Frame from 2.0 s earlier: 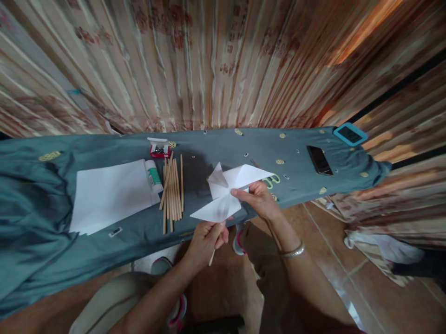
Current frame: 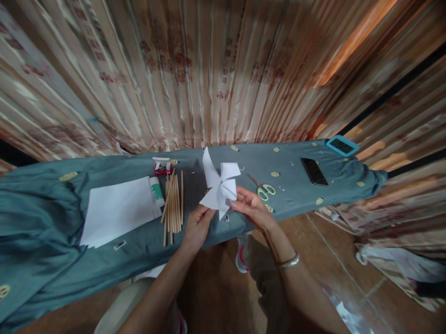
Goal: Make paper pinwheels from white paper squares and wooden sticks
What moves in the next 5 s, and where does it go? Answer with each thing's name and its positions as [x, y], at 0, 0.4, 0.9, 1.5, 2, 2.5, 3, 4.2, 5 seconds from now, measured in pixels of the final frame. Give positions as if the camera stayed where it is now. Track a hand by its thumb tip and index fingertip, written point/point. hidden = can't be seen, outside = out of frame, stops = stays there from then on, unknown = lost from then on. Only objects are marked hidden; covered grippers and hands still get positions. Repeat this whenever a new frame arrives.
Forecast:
white paper pinwheel on a wooden stick: [221, 185] [211, 174] [215, 179] [222, 186] [218, 178] [223, 176] [224, 176] [224, 183] [227, 184]
left hand: [217, 206]/[220, 208] [210, 198]/[212, 194] [211, 205]/[211, 201] [213, 207]/[210, 200] [214, 208]/[213, 204] [220, 211]/[220, 208] [218, 209]/[215, 204] [215, 210]/[218, 207] [213, 214]/[217, 210]
right hand: [230, 205]/[225, 191] [216, 221]/[213, 209] [206, 227]/[204, 233] [214, 217]/[207, 220] [226, 204]/[225, 188] [232, 196]/[232, 182] [235, 194]/[233, 192] [223, 204]/[219, 207] [259, 191]/[259, 184]

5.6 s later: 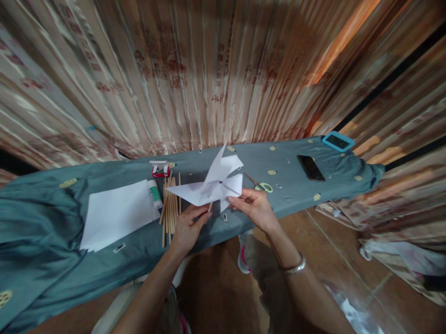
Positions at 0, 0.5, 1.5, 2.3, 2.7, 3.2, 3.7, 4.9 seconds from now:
white paper pinwheel on a wooden stick: [220, 184] [214, 185] [220, 180] [219, 185] [209, 180] [216, 183] [219, 185] [215, 179]
right hand: [227, 200]/[228, 202] [230, 214]/[227, 210] [229, 198]/[229, 203] [208, 218]/[206, 224] [205, 237]/[210, 241] [245, 190]/[244, 180] [235, 191]/[235, 195] [247, 182]/[244, 179]

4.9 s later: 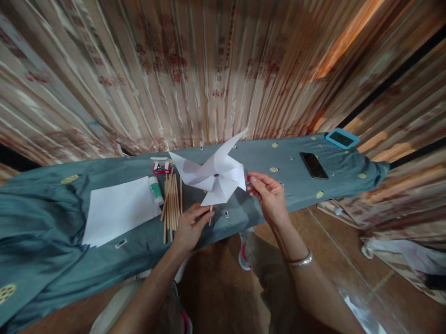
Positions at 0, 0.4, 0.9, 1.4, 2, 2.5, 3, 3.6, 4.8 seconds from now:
white paper pinwheel on a wooden stick: [217, 175] [216, 174] [218, 173] [220, 175] [216, 177] [220, 178] [218, 182] [223, 186] [221, 184]
left hand: [213, 212]/[216, 209] [215, 212]/[217, 208] [216, 212]/[219, 208] [218, 213]/[221, 215] [216, 214]/[219, 213] [214, 214]/[219, 212] [215, 214]/[218, 214] [216, 217]/[221, 216] [217, 217]/[220, 218]
right hand: [249, 178]/[247, 176] [225, 198]/[226, 205] [231, 191]/[231, 196] [220, 201]/[221, 199] [250, 177]/[248, 171] [236, 187]/[238, 185] [219, 201]/[222, 203] [246, 191]/[241, 175] [235, 191]/[238, 188]

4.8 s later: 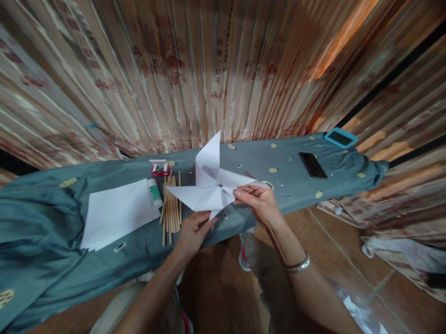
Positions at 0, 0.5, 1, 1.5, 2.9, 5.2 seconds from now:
white paper pinwheel on a wooden stick: [220, 186] [227, 185] [224, 181] [222, 170] [239, 142] hidden
left hand: [215, 219]/[219, 220] [218, 220]/[223, 216] [219, 218]/[222, 212] [225, 213]/[228, 209] [239, 206]/[243, 204] [239, 237]/[245, 235]
right hand: [233, 193]/[236, 190] [244, 191]/[246, 184] [231, 196]/[232, 191] [224, 192]/[224, 185] [239, 165]/[239, 168] unknown

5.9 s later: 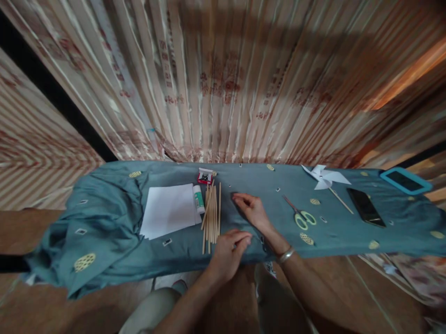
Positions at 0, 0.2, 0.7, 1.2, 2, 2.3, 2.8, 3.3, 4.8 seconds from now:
white paper square: [173, 208] [173, 208] [173, 208] [173, 208] [170, 208] [170, 208] [171, 207] [171, 207] [224, 212]
left hand: [252, 240]/[259, 241] [216, 221]/[223, 219] [184, 226]/[184, 213] [184, 224]/[187, 220] [172, 217]/[173, 218] [169, 217]/[173, 217] [172, 218]/[174, 216] [173, 218]/[171, 219] [197, 211]/[199, 211]
right hand: [241, 198]/[237, 195] [217, 201]/[212, 200] [215, 215]/[208, 212] [218, 215]/[211, 212] [217, 215]/[210, 212] [216, 215]/[210, 212] [214, 213]/[208, 210] [211, 214]/[204, 212] [244, 204]/[240, 199]

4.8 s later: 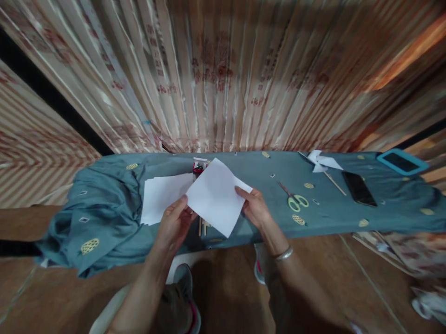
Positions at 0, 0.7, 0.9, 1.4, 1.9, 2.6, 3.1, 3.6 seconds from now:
white paper square: [218, 197] [254, 190] [246, 188] [253, 213] [254, 207] [250, 204] stops
left hand: [191, 195]/[193, 196] [237, 200]/[233, 207] [242, 206]/[241, 212] [234, 217]/[242, 210] [242, 219]/[246, 215] [258, 240]/[261, 222] [260, 239]/[258, 218] [259, 239]/[257, 217]

